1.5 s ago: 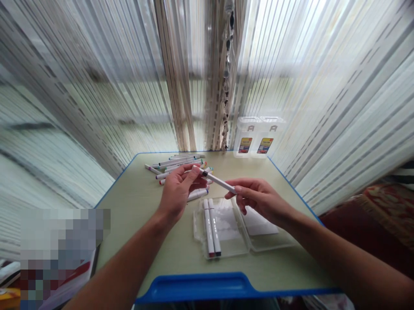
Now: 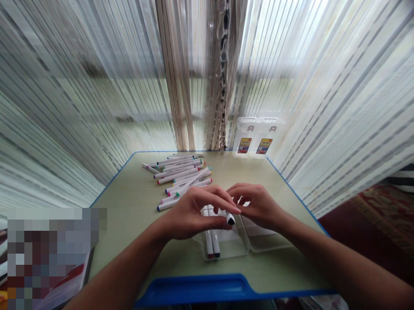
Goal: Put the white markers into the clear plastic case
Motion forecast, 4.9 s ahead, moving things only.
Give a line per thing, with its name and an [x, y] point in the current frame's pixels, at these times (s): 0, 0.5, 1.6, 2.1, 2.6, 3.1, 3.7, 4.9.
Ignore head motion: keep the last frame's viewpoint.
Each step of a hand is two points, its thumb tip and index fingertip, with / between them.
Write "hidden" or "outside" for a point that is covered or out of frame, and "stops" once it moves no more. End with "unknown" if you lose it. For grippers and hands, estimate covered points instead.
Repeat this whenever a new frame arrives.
white marker with black band: [230, 216] [220, 197] [214, 188] [213, 186] [211, 185] [209, 183] [212, 190] [220, 191]
left hand: [233, 228]/[244, 215] [222, 194]/[223, 180] [215, 181]/[206, 163] [211, 178]/[205, 167] [206, 174]/[204, 168] [206, 174]/[204, 175] [208, 175]/[206, 167] [217, 188]/[218, 184]
right hand: [228, 207]/[223, 205] [224, 221]/[223, 218] [230, 221]/[217, 188] [229, 219]/[217, 190] [229, 220]/[217, 191] [228, 220]/[216, 191] [230, 212]/[216, 193] [226, 204]/[220, 202]

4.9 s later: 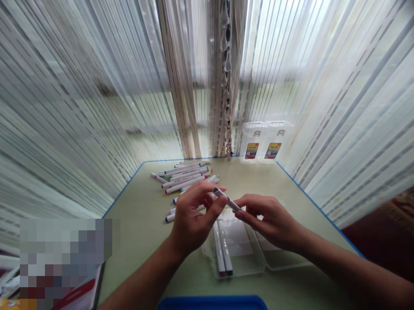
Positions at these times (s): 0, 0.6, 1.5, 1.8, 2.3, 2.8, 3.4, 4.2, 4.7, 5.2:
white marker with black band: [229, 201] [250, 191] [259, 220] [259, 221] [256, 204] [234, 200] [241, 233] [231, 242] [232, 251] [232, 249]
left hand: [226, 199]/[227, 195] [230, 202]/[229, 200] [242, 227]/[246, 224] [242, 227]/[247, 222] [233, 212]/[237, 206] [215, 184]/[218, 185] [233, 204]/[231, 189] [222, 204]/[223, 205] [225, 209]/[227, 204] [221, 210]/[224, 208]
right hand: [237, 216]/[229, 213] [257, 188]/[252, 184] [251, 236]/[241, 217] [250, 235]/[242, 218] [256, 213]/[254, 203] [245, 205]/[248, 209] [237, 217]/[232, 193] [228, 228]/[223, 203] [233, 232]/[225, 214] [233, 246]/[224, 223]

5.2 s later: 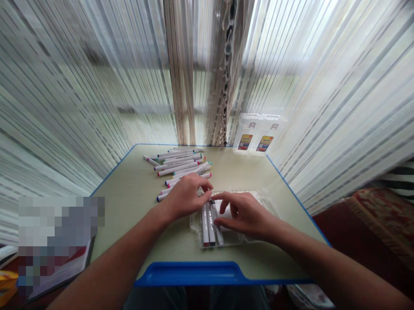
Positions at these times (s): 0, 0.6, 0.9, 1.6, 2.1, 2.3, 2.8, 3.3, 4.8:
white marker with purple band: [151, 161] [151, 161] [151, 161] [151, 161] [151, 161] [151, 161] [151, 161] [151, 161] [159, 145]
left hand: [210, 193]/[213, 192] [214, 196]/[215, 193] [213, 196]/[215, 195] [204, 191]/[211, 193] [205, 192]/[210, 193] [205, 191]/[210, 192] [206, 190]/[211, 191] [179, 164]/[184, 162] [164, 147]/[164, 146]
right hand: [217, 223]/[212, 204] [219, 233]/[213, 211] [219, 232]/[213, 214] [217, 221]/[211, 201] [217, 220]/[211, 203] [216, 218]/[208, 202] [215, 213]/[208, 203] [221, 204]/[215, 199] [222, 199]/[218, 196]

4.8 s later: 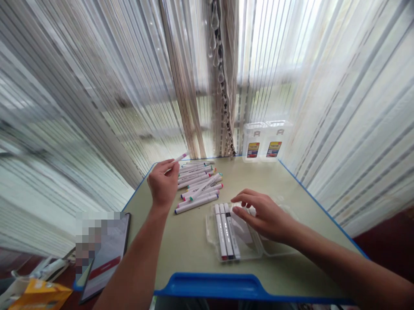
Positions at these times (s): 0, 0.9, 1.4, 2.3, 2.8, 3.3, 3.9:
white marker with purple band: [173, 163] [236, 191] [227, 188] [228, 198] [229, 199] [228, 195] [226, 192]
left hand: [177, 165]/[178, 163] [233, 199]/[236, 196] [235, 202]/[231, 203] [221, 201]/[230, 195] [221, 201]/[228, 198] [220, 193]/[228, 192] [220, 190]/[225, 190]
right hand: [234, 208]/[231, 206] [248, 183]/[244, 182] [223, 184]/[225, 192] [236, 200]/[233, 211] [235, 203]/[230, 207] [235, 201]/[231, 202] [233, 195]/[231, 197]

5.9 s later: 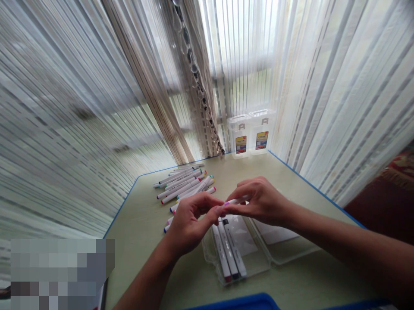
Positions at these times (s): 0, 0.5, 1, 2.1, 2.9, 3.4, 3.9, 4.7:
white marker with purple band: [231, 203] [227, 202] [213, 192] [225, 187] [221, 188] [222, 192] [228, 202] [218, 192]
left hand: [227, 211]/[226, 211] [226, 207]/[224, 202] [207, 192]/[206, 196] [208, 192]/[213, 186] [205, 197]/[215, 186] [215, 197]/[215, 194] [225, 210]/[219, 209] [207, 192]/[217, 190]
right hand: [223, 212]/[227, 208] [225, 207]/[221, 203] [230, 189]/[222, 189] [229, 189]/[227, 188] [234, 176]/[231, 183] [228, 189]/[224, 192] [225, 210]/[228, 204] [231, 186]/[221, 186]

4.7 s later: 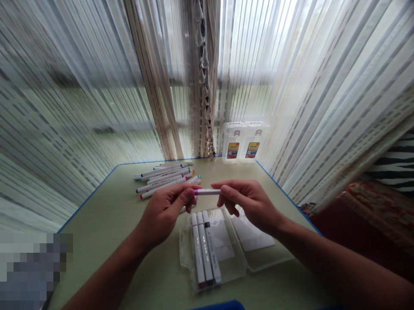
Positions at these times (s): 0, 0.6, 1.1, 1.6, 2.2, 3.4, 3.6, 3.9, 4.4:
white marker with purple band: [207, 192] [208, 190] [208, 186] [211, 184] [212, 183] [211, 183] [209, 184] [209, 185] [207, 188]
left hand: [195, 191]/[205, 191] [193, 187]/[201, 189] [188, 187]/[201, 183] [188, 194]/[201, 179] [191, 192]/[203, 180] [191, 188]/[198, 181] [191, 187]/[197, 183] [195, 190]/[197, 187] [198, 193]/[194, 194]
right hand: [221, 188]/[210, 187] [231, 182]/[215, 185] [232, 173]/[223, 176] [229, 174]/[223, 177] [230, 174]/[223, 178] [233, 173]/[226, 177] [232, 175]/[224, 178] [231, 176]/[223, 179] [229, 178]/[222, 183]

